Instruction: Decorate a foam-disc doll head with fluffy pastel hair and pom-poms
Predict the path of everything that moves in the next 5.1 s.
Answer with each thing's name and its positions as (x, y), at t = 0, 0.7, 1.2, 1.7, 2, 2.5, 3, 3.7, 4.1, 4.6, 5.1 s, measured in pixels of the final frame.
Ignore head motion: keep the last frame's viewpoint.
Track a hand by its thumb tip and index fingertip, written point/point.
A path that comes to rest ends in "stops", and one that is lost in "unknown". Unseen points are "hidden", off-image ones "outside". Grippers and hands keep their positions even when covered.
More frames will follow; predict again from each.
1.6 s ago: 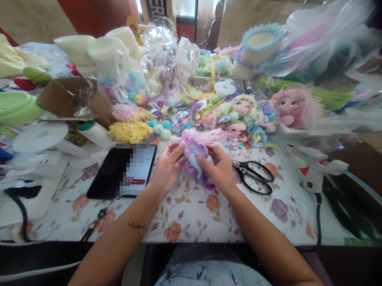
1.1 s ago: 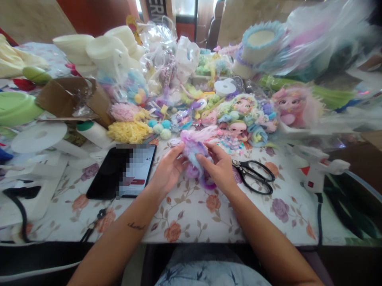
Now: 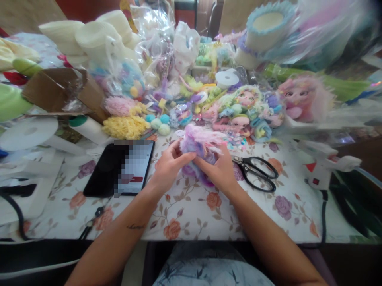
doll head with purple, blue and pink hair: (197, 147) (203, 149) (202, 150) stops
left hand: (197, 152)/(195, 143) (192, 153)/(192, 147) (190, 154)/(194, 152) (191, 154)/(192, 152) (191, 154)/(194, 152) (190, 155)/(197, 151) (190, 156)/(197, 152) (193, 155)/(197, 150) (193, 154)/(197, 151) (192, 157)/(197, 150) (191, 153)/(197, 152)
right hand: (192, 155)/(200, 143) (198, 158)/(199, 149) (195, 160)/(198, 148) (196, 160)/(206, 136) (200, 159)/(211, 133) (198, 165)/(210, 133) (197, 164)/(210, 135) (198, 161)/(212, 135) (199, 163)/(211, 136) stops

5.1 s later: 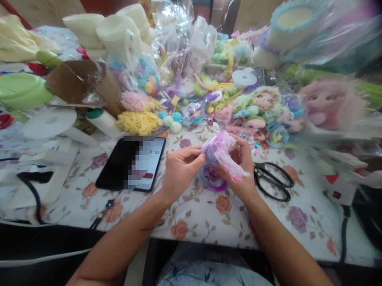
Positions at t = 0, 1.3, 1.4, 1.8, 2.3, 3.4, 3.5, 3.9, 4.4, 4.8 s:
doll head with purple, blue and pink hair: (217, 155) (217, 155) (217, 155) (219, 154) (218, 154) (218, 155) (217, 154) (213, 158) (209, 158) (210, 154)
left hand: (206, 153)/(212, 153) (207, 158)/(213, 148) (207, 158)/(212, 149) (203, 154)/(211, 150) (206, 156)/(211, 152) (207, 147)/(203, 151) (207, 147)/(204, 144) (205, 146)/(210, 134) (205, 146)/(207, 136) (203, 143)/(196, 129)
right hand: (212, 166)/(229, 137) (211, 164)/(228, 137) (212, 163)/(228, 137) (211, 163)/(230, 137) (210, 164)/(228, 138) (212, 162)/(222, 140) (212, 162)/(215, 147) (214, 164)/(216, 150) (212, 163)/(216, 143) (207, 155)/(233, 130)

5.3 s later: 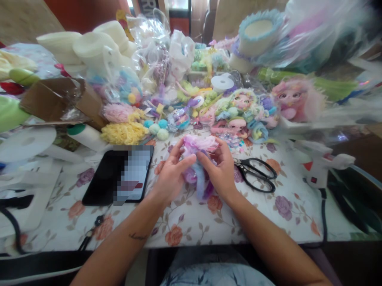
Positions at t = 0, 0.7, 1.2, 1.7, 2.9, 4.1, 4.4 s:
doll head with purple, blue and pink hair: (198, 158) (200, 158) (199, 158) (198, 159) (193, 151) (191, 149) (188, 148)
left hand: (194, 154)/(186, 136) (195, 162)/(190, 139) (194, 155)/(189, 140) (192, 158)/(189, 140) (197, 159)/(181, 131) (173, 137)/(176, 132) (172, 138)/(172, 133)
right hand: (198, 152)/(209, 137) (198, 154)/(208, 140) (199, 153)/(203, 150) (200, 154)/(206, 145) (217, 152)/(213, 155) (240, 160)/(243, 163) (247, 173)/(250, 169)

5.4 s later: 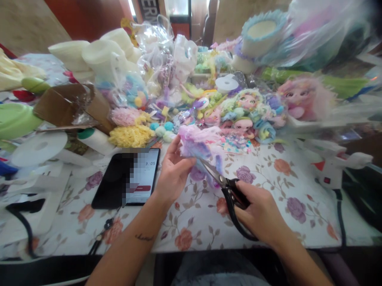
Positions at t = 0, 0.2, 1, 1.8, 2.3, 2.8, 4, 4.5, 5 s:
doll head with purple, blue and pink hair: (199, 148) (199, 148) (199, 147) (199, 148) (196, 147) (200, 151) (213, 159) stops
black-handled scissors: (228, 189) (226, 189) (223, 186) (223, 185) (223, 184) (263, 177) (261, 166) stops
left hand: (196, 158)/(184, 133) (196, 158)/(185, 132) (197, 159)/(182, 131) (198, 159)/(187, 133) (195, 159)/(183, 133) (197, 152)/(185, 136) (210, 164)/(203, 143) (207, 164)/(203, 144) (209, 161)/(213, 151)
right hand: (223, 197)/(239, 205) (224, 197)/(239, 205) (219, 195)/(237, 201) (223, 189)/(236, 200) (223, 190)/(235, 199) (265, 185)/(270, 186) (216, 163)/(217, 150) (216, 162)/(219, 146) (214, 163)/(220, 146)

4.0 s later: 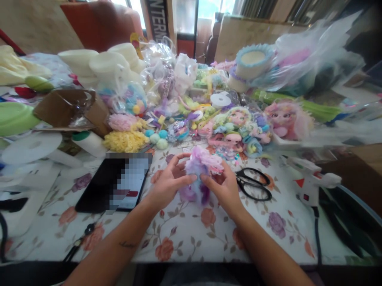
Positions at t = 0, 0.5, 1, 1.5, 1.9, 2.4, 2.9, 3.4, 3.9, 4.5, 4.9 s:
left hand: (196, 175)/(191, 154) (194, 175)/(193, 154) (195, 172)/(200, 162) (194, 174)/(200, 164) (195, 170)/(201, 162) (193, 172)/(200, 167) (192, 173)/(200, 167) (190, 170)/(196, 158) (188, 170)/(198, 165) (187, 165)/(193, 159) (188, 166)/(195, 161)
right hand: (201, 174)/(204, 161) (201, 173)/(206, 157) (200, 174)/(207, 158) (199, 175)/(208, 159) (200, 175)/(209, 158) (199, 176)/(209, 160) (200, 176)/(210, 160) (196, 179)/(206, 161) stops

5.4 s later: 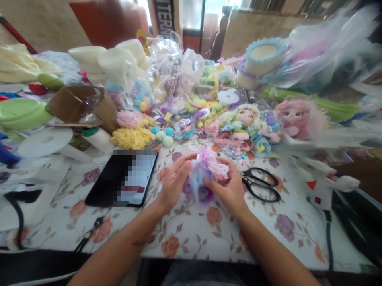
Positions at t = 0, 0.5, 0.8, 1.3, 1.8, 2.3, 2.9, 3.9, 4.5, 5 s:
doll head with purple, blue and pink hair: (204, 171) (200, 178) (202, 173) (210, 168) (206, 172) (194, 156) (205, 161) (201, 161) (198, 161) (197, 163)
left hand: (192, 160)/(199, 156) (183, 159)/(192, 164) (201, 173)/(199, 158) (193, 158)/(198, 158) (206, 170)/(200, 159) (181, 141)/(187, 142) (200, 155)/(199, 154) (205, 172)/(202, 169) (205, 171)/(203, 167) (199, 163)/(204, 161)
right hand: (205, 177)/(214, 160) (199, 188)/(207, 166) (202, 183)/(211, 163) (217, 164)/(217, 157) (212, 165)/(217, 154) (221, 168)/(223, 162) (208, 173)/(214, 172) (213, 181)/(203, 178) (208, 188)/(197, 187) (210, 182)/(204, 179)

